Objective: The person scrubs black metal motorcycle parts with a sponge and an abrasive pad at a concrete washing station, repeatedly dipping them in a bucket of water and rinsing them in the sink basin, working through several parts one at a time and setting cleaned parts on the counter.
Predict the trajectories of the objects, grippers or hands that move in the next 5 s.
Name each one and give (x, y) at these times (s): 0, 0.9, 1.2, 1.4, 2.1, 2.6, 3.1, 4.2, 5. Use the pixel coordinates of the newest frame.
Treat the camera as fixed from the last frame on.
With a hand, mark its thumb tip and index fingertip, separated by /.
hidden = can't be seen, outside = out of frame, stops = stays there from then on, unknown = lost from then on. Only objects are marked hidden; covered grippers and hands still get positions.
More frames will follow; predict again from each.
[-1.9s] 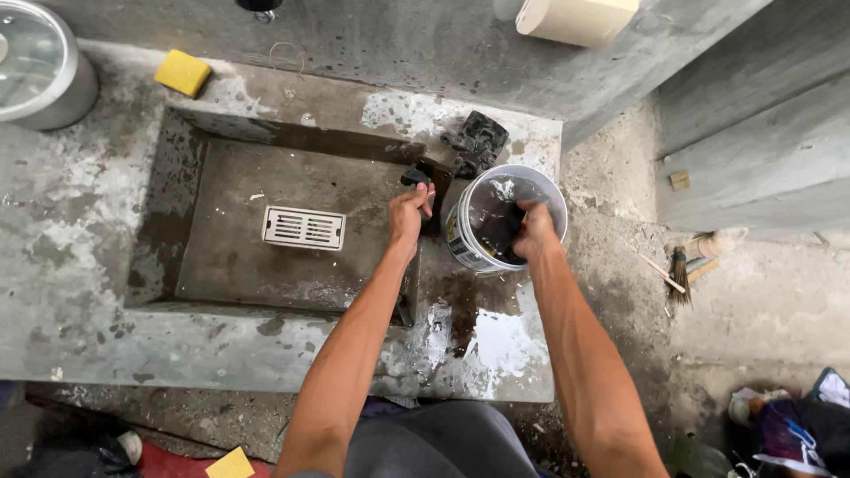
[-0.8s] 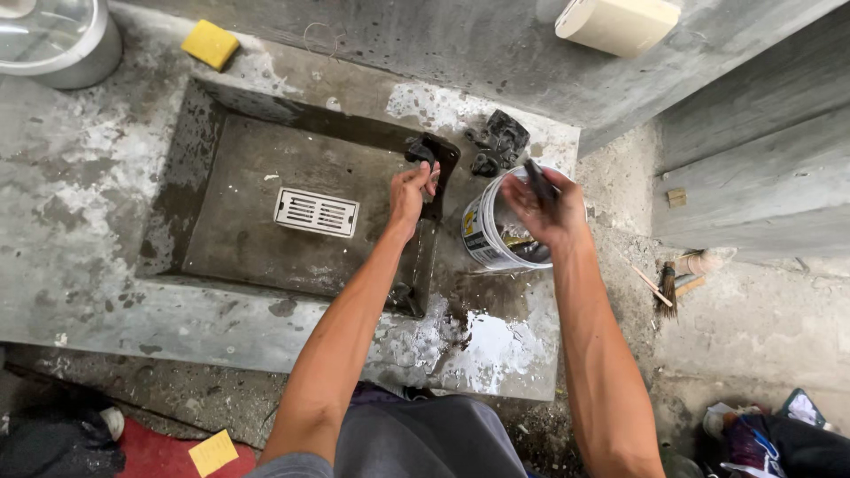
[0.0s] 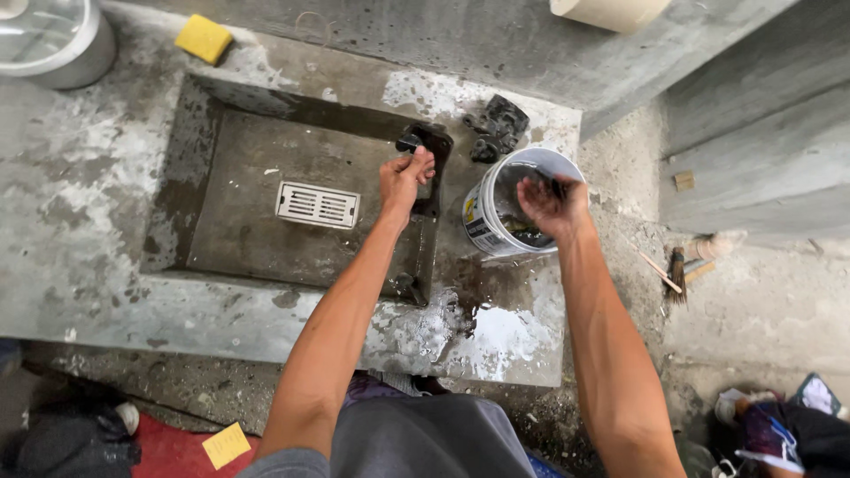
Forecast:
black metal motorcycle bracket: (428, 162) (405, 169) (411, 166) (410, 168) (416, 187) (425, 255) (440, 290) (428, 315) (435, 308)
yellow sponge wrapped in black abrasive sheet: (558, 191) (535, 173) (516, 174) (519, 206) (519, 166) (519, 189) (538, 204) (501, 295) (455, 289)
left hand: (428, 135)/(439, 149) (354, 136)/(382, 157) (354, 138)/(385, 158) (357, 135)/(385, 160) (400, 133)/(404, 169) (435, 232)/(440, 224) (454, 282)/(461, 279) (441, 330)/(410, 307) (450, 322)/(426, 289)
right hand: (551, 165)/(530, 160) (539, 148)/(510, 154) (528, 139)/(506, 144) (537, 170)/(525, 170) (523, 122)/(511, 129) (498, 177)/(510, 169) (544, 190)/(545, 179) (499, 268)/(509, 264) (444, 288)/(460, 272)

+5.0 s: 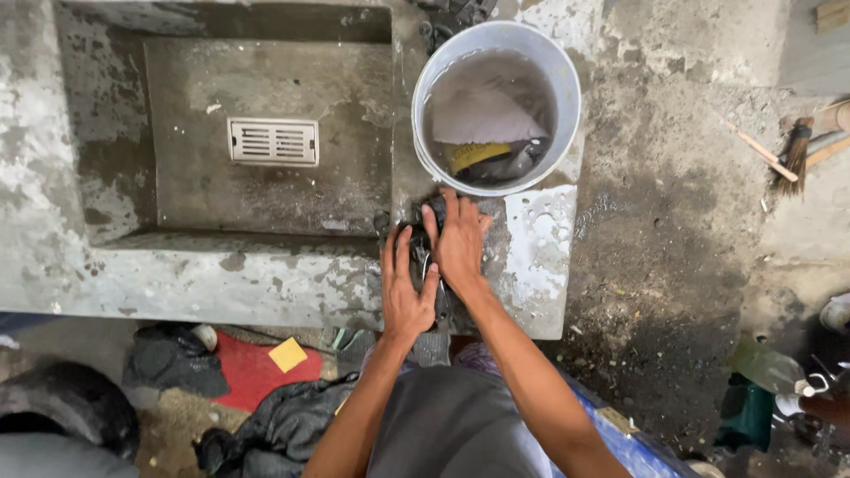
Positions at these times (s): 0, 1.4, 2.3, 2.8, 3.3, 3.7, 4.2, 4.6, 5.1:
yellow sponge wrapped in black abrasive sheet: (446, 223) (449, 264) (450, 241) (453, 250) (448, 241) (473, 252) (522, 288) (490, 224) (472, 217)
left hand: (435, 265)/(406, 229) (431, 268)/(402, 232) (430, 269)/(404, 232) (431, 267)/(404, 231) (426, 257)/(393, 223) (432, 253)/(397, 217) (484, 270)/(498, 250) (478, 258)/(466, 244) (428, 256)/(392, 205)
right hand: (433, 224)/(452, 202) (430, 244)/(445, 225) (435, 232)/(450, 213) (435, 235)/(449, 216) (438, 234)/(450, 215) (496, 229)/(482, 225) (502, 247)/(485, 254) (493, 253)/(480, 242) (472, 233)/(482, 224)

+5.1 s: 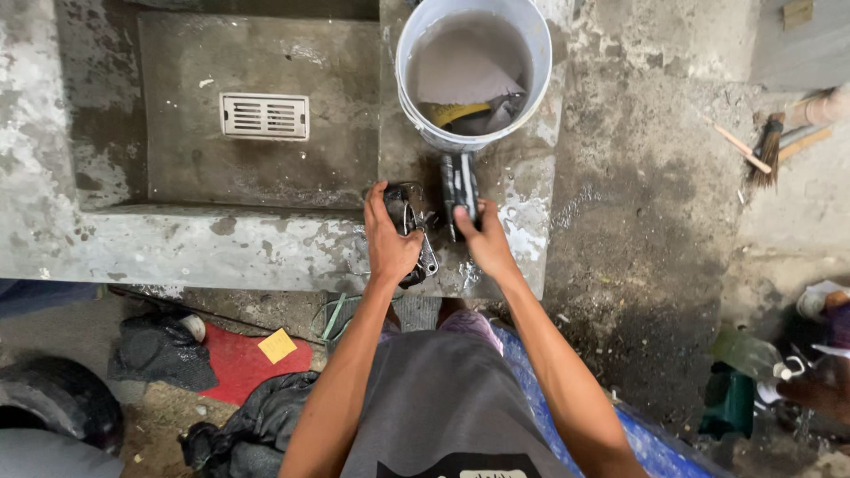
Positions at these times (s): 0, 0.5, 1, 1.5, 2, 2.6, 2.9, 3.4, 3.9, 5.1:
black metal motorcycle bracket: (410, 232) (409, 248) (411, 248) (420, 248) (415, 249) (380, 254) (409, 239) (417, 230) (427, 226) (431, 227)
yellow sponge wrapped in black abrasive sheet: (460, 194) (415, 189) (427, 211) (462, 200) (500, 222) (513, 212) (526, 218) (506, 236) (469, 215) (464, 226)
left hand: (417, 231)/(381, 180) (423, 266)/(394, 215) (432, 269)/(392, 219) (427, 260)/(396, 209) (416, 256)/(397, 203) (360, 256)/(366, 210) (398, 221)/(414, 192) (405, 217)/(417, 173) (442, 245)/(419, 191) (439, 252)/(423, 194)
right hand: (459, 209)/(470, 202) (418, 208)/(441, 195) (423, 223)/(444, 210) (467, 207)/(483, 200) (523, 238)/(512, 225) (504, 244)/(514, 215) (556, 217)/(551, 213) (509, 220)/(515, 204) (446, 202)/(465, 184) (448, 198)/(467, 184)

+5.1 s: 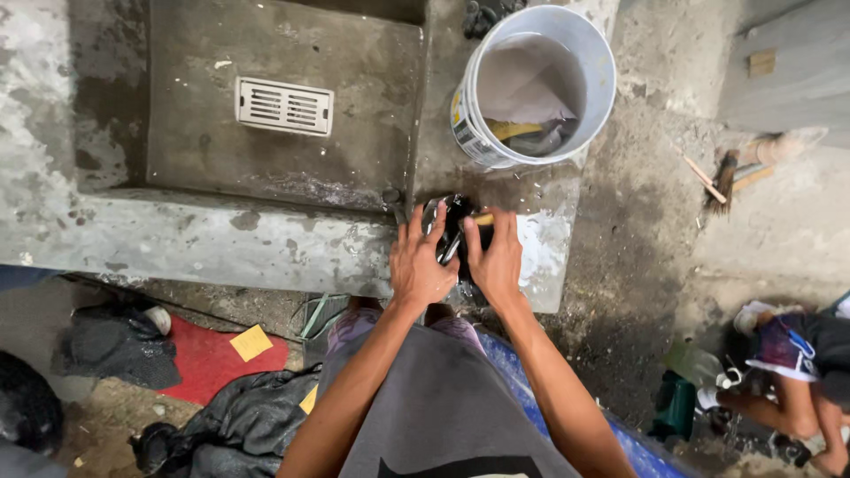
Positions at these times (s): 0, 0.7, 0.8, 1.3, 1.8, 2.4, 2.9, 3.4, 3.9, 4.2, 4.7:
black metal motorcycle bracket: (448, 234) (453, 232) (456, 232) (458, 236) (441, 238) (442, 240) (447, 238) (443, 243) (441, 233) (435, 228) (430, 216)
yellow sponge wrapped in black abrasive sheet: (483, 236) (497, 229) (501, 226) (494, 246) (467, 233) (466, 239) (475, 228) (478, 210) (487, 220) (530, 277) (497, 284)
left hand: (451, 259)/(442, 201) (465, 260)/(451, 203) (467, 262)/(452, 204) (467, 250)/(445, 200) (423, 251)/(434, 200) (424, 251)/(435, 200) (429, 252)/(440, 198) (425, 248)/(436, 199) (419, 251)/(431, 200) (427, 240)/(430, 191) (434, 247)/(425, 167)
right hand: (470, 207)/(488, 194) (488, 205)/(506, 200) (499, 204)/(517, 201) (493, 217)/(504, 218) (449, 214)/(477, 177) (454, 210)/(490, 182) (462, 204)/(486, 193) (464, 188)/(485, 195) (490, 184)/(493, 194) (556, 247)/(538, 249) (501, 258)/(503, 251)

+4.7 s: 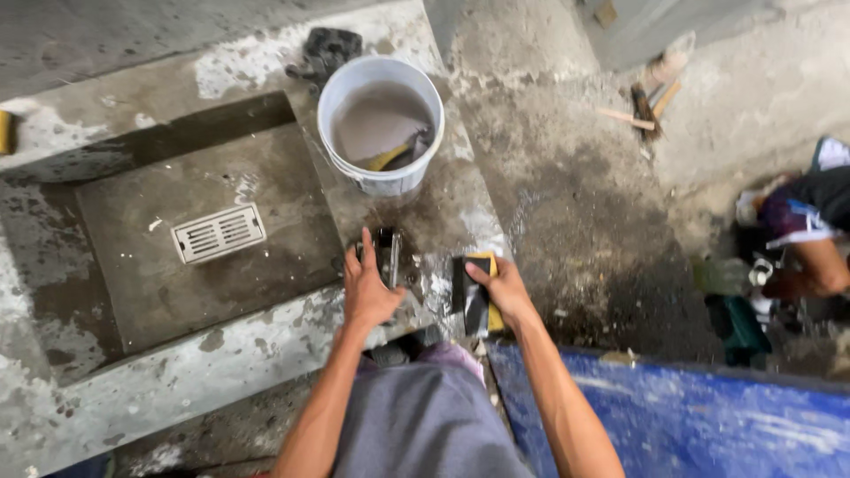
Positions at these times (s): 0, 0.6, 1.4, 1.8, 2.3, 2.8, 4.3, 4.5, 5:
black metal motorcycle bracket: (385, 263) (380, 267) (377, 268) (379, 271) (390, 270) (390, 267) (364, 279) stops
yellow sponge wrapped in black abrasive sheet: (478, 292) (417, 267) (425, 265) (431, 270) (437, 259) (420, 266) (482, 275) (491, 281) (489, 271)
left hand: (403, 287)/(359, 225) (388, 279)/(358, 229) (386, 288)/(359, 234) (383, 283)/(363, 233) (393, 288)/(370, 236) (391, 284)/(370, 232) (385, 241)/(373, 232) (356, 259)/(343, 230) (347, 298)/(331, 274)
right hand: (468, 267)/(469, 261) (410, 261)/(400, 225) (401, 269)/(395, 241) (404, 266)/(398, 233) (445, 266)/(424, 234) (427, 276)/(408, 236) (484, 277)/(485, 256) (493, 282)/(498, 259) (491, 271)/(501, 250)

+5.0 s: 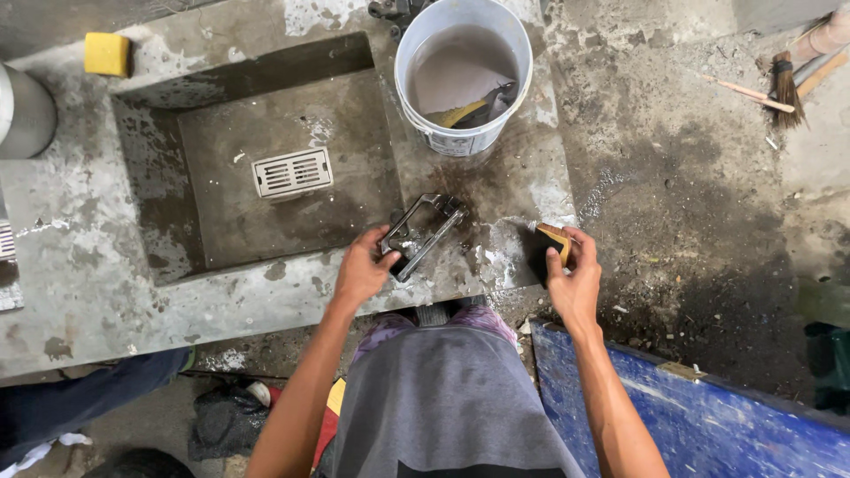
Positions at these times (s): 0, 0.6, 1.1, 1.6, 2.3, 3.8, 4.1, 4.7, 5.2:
black metal motorcycle bracket: (421, 235) (424, 251) (426, 261) (423, 261) (422, 261) (437, 253) (430, 241) (444, 246) (446, 249)
yellow sponge wrapped in black abrasive sheet: (550, 251) (525, 263) (471, 254) (464, 240) (462, 238) (521, 255) (527, 261) (487, 241) (476, 246)
left hand: (401, 253)/(389, 227) (398, 266)/(415, 223) (400, 260)/(404, 251) (400, 259)/(401, 258) (397, 253)/(399, 256) (422, 259)/(425, 239) (408, 247)/(411, 224) (425, 258)/(428, 252) (435, 272)/(433, 256)
right hand: (553, 252)/(568, 231) (531, 242)/(540, 223) (458, 249)/(472, 226) (455, 250)/(459, 222) (454, 250)/(451, 229) (517, 233)/(526, 224) (534, 241)/(543, 224) (482, 218)/(509, 204) (481, 225)/(491, 209)

